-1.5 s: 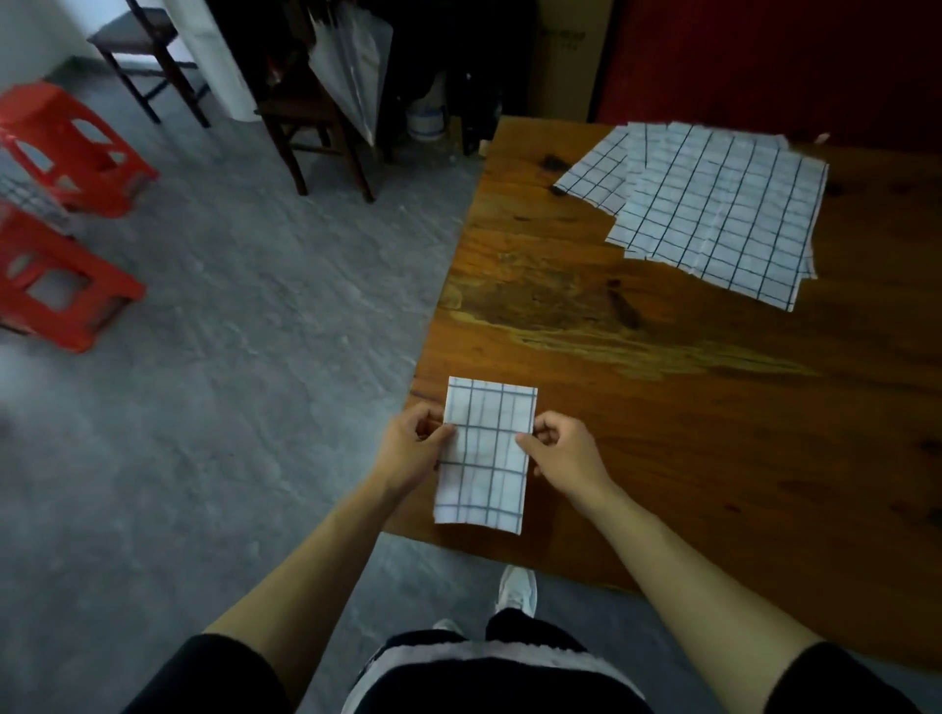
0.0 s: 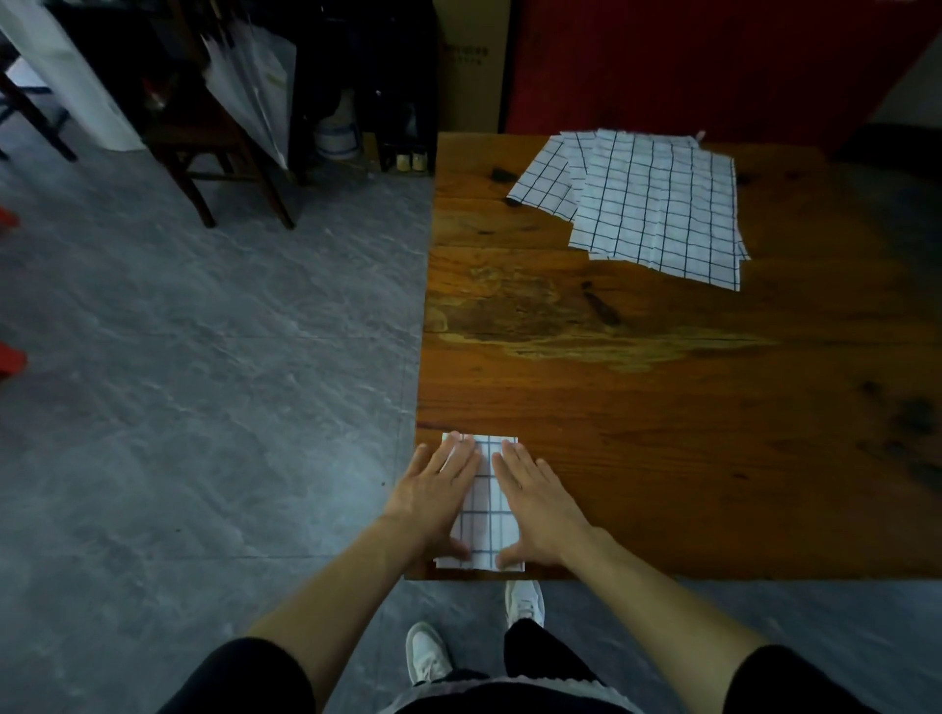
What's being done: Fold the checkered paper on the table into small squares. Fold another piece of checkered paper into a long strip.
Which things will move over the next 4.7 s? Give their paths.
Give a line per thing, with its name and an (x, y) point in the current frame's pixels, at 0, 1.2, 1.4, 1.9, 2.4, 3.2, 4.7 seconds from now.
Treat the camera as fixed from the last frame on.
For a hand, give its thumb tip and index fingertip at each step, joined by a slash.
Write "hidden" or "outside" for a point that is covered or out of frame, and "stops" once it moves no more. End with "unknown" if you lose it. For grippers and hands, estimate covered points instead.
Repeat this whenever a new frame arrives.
left hand: (470, 547)/(476, 444) (425, 450)/(407, 417) (401, 415)/(378, 378) (319, 364)/(304, 330) (180, 283)/(182, 255) (245, 85)/(246, 76) outside/(513, 1)
right hand: (493, 556)/(495, 450) (482, 465)/(499, 413) (470, 425)/(485, 377) (380, 361)/(403, 316) (262, 287)/(292, 241) (312, 96)/(338, 75) (523, 8)/(546, 11)

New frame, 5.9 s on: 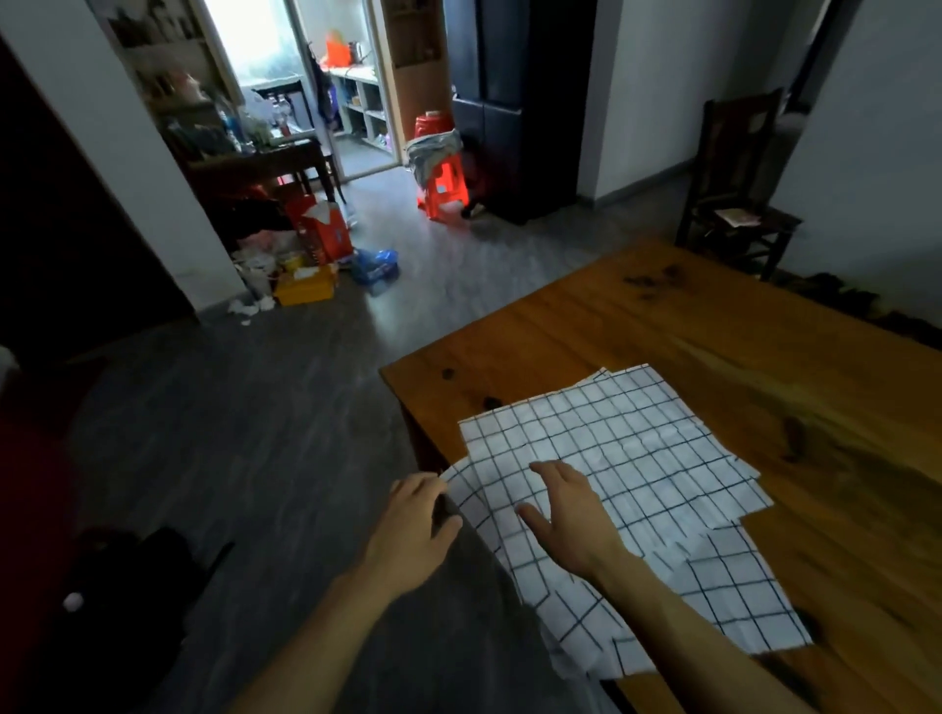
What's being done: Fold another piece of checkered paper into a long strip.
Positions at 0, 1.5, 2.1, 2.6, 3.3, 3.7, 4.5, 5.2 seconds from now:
white checkered paper: (611, 464) (593, 471) (594, 472) (600, 469) (591, 451) (573, 458) (516, 501) (528, 491)
left hand: (460, 511)/(455, 479) (497, 458)/(526, 441) (485, 476)/(514, 463) (487, 474)/(511, 457) (475, 411)/(477, 410) (459, 405)/(464, 404) (404, 446)/(399, 445) (476, 371)/(478, 373)
right hand: (518, 501)/(533, 459) (505, 503)/(540, 488) (507, 538)/(526, 504) (527, 509)/(530, 507) (546, 502)/(546, 501) (549, 529)/(547, 526) (503, 577)/(501, 580) (571, 504)/(567, 505)

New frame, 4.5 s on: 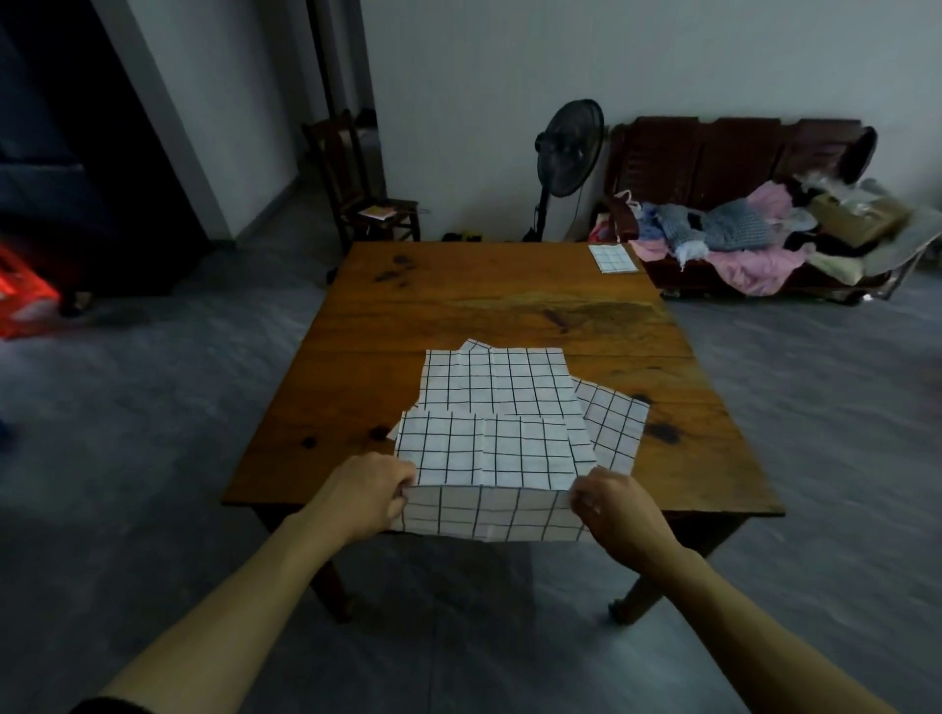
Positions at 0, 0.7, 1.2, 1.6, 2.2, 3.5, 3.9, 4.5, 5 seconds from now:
white checkered paper: (489, 471) (459, 449) (478, 441) (479, 459) (473, 456) (448, 453) (446, 452) (463, 452) (468, 448)
left hand: (407, 496)/(408, 496) (399, 391)/(400, 393) (425, 376)/(430, 367) (429, 401)/(432, 378) (402, 420)/(402, 411) (354, 461)/(350, 430) (387, 465)/(393, 441) (418, 491)/(417, 450) (454, 478)/(460, 439)
right hand: (572, 496)/(569, 501) (556, 418)/(550, 423) (550, 403)/(545, 407) (544, 430)/(546, 414) (549, 512)/(556, 498) (497, 530)/(512, 493) (477, 518)/(487, 481) (452, 510)/(466, 476) (452, 485)/(469, 445)

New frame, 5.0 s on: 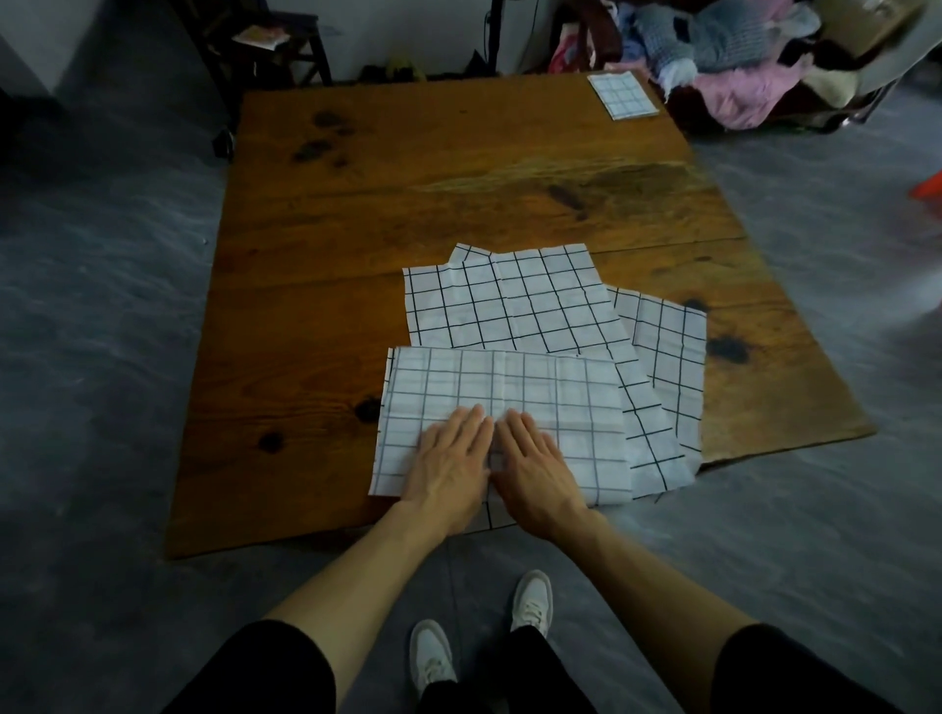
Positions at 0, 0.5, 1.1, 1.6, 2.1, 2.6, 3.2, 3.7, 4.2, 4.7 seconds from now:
white checkered paper: (502, 420) (494, 399) (492, 400) (492, 401) (493, 402) (494, 403) (499, 404) (511, 399) (536, 409) (616, 445)
left hand: (490, 464)/(489, 409) (485, 440)/(472, 388) (419, 461)/(412, 412) (429, 470)/(443, 409) (398, 462)/(414, 428) (393, 466)/(402, 450) (431, 449)/(425, 448) (467, 442)/(452, 398) (447, 388)/(436, 390) (465, 387)/(465, 387)
right hand: (488, 472)/(500, 413) (497, 436)/(500, 390) (586, 453)/(601, 408) (569, 467)/(552, 417) (559, 467)/(534, 438) (529, 476)/(517, 461) (492, 497)/(498, 430) (518, 413)/(515, 415) (632, 404)/(631, 405) (735, 387)/(729, 389)

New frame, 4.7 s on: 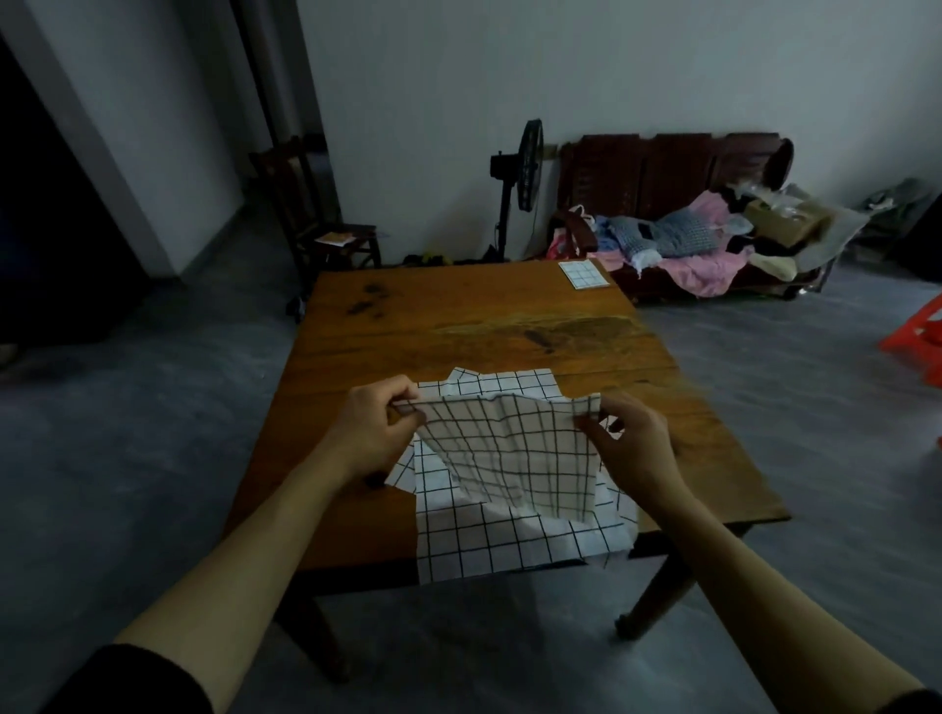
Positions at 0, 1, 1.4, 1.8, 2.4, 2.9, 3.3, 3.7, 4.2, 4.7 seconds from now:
white checkered paper: (511, 450) (479, 423) (479, 427) (484, 454) (478, 466) (477, 469) (475, 468) (475, 470) (480, 472) (487, 473)
left hand: (425, 413)/(424, 410) (424, 354)/(422, 355) (432, 375)/(430, 373) (430, 439)/(438, 428) (446, 464)/(439, 449) (462, 455)/(460, 416) (473, 464)/(463, 430) (450, 460)/(433, 433) (472, 468)/(471, 433) (473, 470)/(473, 433)
right hand: (580, 420)/(575, 419) (544, 375)/(538, 375) (537, 392)/(532, 390) (541, 456)/(532, 448) (526, 447)/(512, 434) (487, 460)/(483, 440) (482, 456)/(479, 432) (505, 456)/(514, 429) (498, 462)/(504, 435) (531, 475)/(529, 440)

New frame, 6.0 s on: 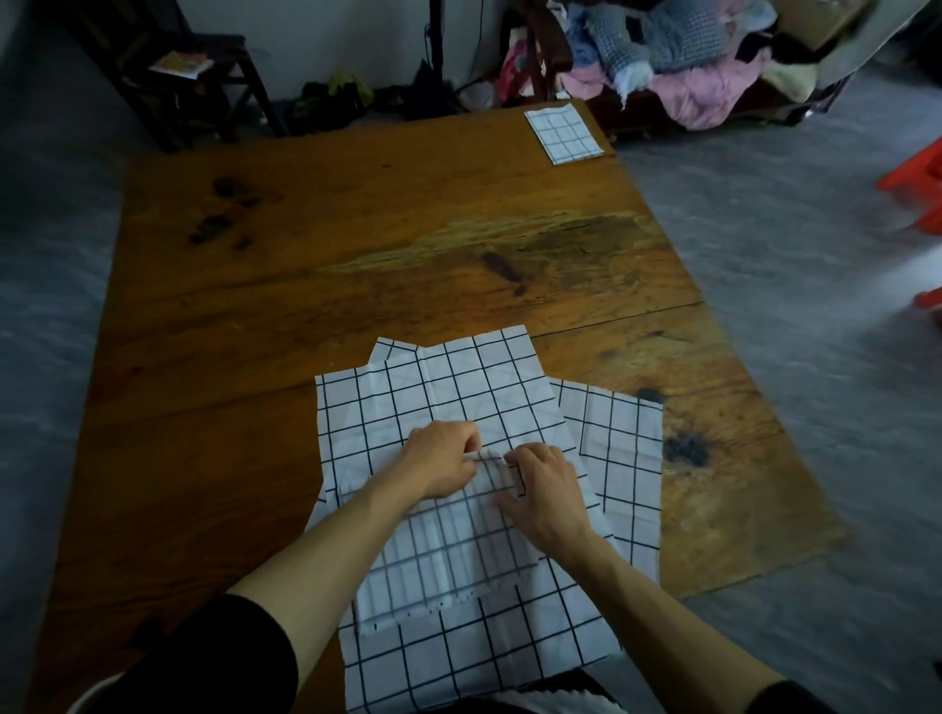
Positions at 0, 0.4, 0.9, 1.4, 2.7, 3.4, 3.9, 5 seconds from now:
white checkered paper: (442, 537) (415, 507) (413, 496) (416, 519) (413, 524) (417, 521) (410, 505) (797, 667)
left hand: (473, 457)/(475, 450) (415, 431)/(407, 431) (354, 459)/(348, 457) (365, 538)/(356, 515) (389, 547)/(366, 489) (378, 513)/(367, 464) (363, 496)/(361, 494) (726, 606)/(727, 619)
right hand: (497, 496)/(506, 462) (494, 486)/(505, 495) (457, 442)/(455, 449) (464, 522)/(452, 495) (440, 525)/(443, 469) (462, 492)/(446, 453) (450, 473)/(454, 470) (890, 645)/(917, 673)

